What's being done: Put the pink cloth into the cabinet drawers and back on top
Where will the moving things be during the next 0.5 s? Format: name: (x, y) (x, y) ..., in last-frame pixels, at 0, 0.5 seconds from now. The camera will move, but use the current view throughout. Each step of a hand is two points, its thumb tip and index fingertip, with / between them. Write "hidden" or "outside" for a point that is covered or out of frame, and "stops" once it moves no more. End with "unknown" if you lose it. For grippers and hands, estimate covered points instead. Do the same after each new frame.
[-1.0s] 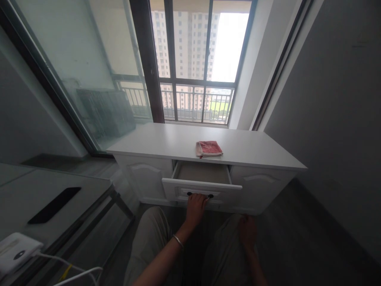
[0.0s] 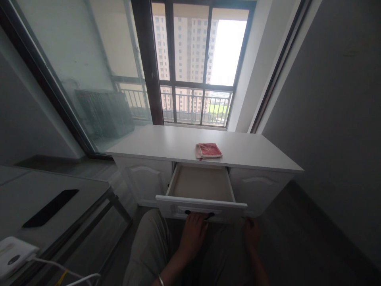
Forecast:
left hand: (205, 224)/(209, 217) (168, 231)/(172, 226)
right hand: (247, 219)/(247, 218) (255, 185)/(254, 180)

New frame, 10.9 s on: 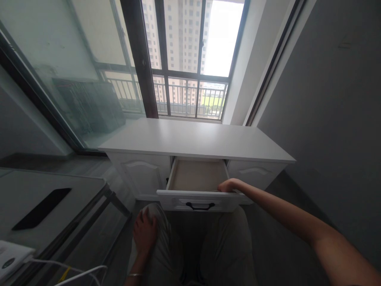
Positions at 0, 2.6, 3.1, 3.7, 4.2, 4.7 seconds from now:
pink patterned cloth: hidden hidden (226, 186) (218, 188) (248, 178) (267, 186)
left hand: (153, 216)/(146, 209) (154, 215)/(147, 208) (155, 215)/(148, 207) (148, 218)/(144, 210) (147, 226)/(145, 213) (149, 225)/(146, 210)

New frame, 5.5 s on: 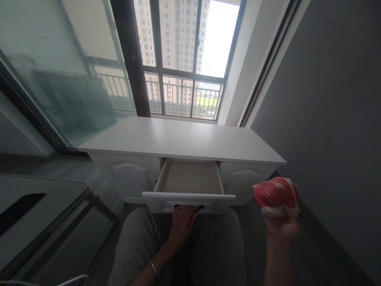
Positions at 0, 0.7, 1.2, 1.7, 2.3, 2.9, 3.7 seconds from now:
pink patterned cloth: (276, 196) (270, 195) (266, 197) (258, 204) (259, 210) (251, 205) (238, 203)
white drawer with black handle: (189, 202) (191, 173) (191, 168) stops
white drawer with black handle: hidden (193, 186) (193, 186) (193, 186) (190, 185) (188, 195) (187, 220)
left hand: (194, 215)/(197, 210) (194, 181)/(196, 179) (194, 178)/(196, 171) (189, 186)/(193, 180) (190, 197)/(192, 188) (189, 214)/(192, 201) (191, 245)/(190, 227)
right hand: (284, 206)/(293, 195) (277, 205)/(283, 196) (267, 198)/(269, 193) (263, 207)/(264, 200) (265, 213)/(265, 207) (256, 209)/(259, 203) (242, 205)/(245, 197)

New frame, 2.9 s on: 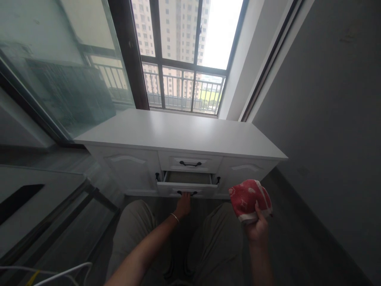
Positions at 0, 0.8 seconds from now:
pink patterned cloth: (250, 200) (237, 198)
white drawer with black handle: (187, 189) (185, 213)
left hand: (188, 207)/(191, 195) (189, 236)/(189, 220)
right hand: (255, 204)/(258, 198) (241, 200)/(244, 192)

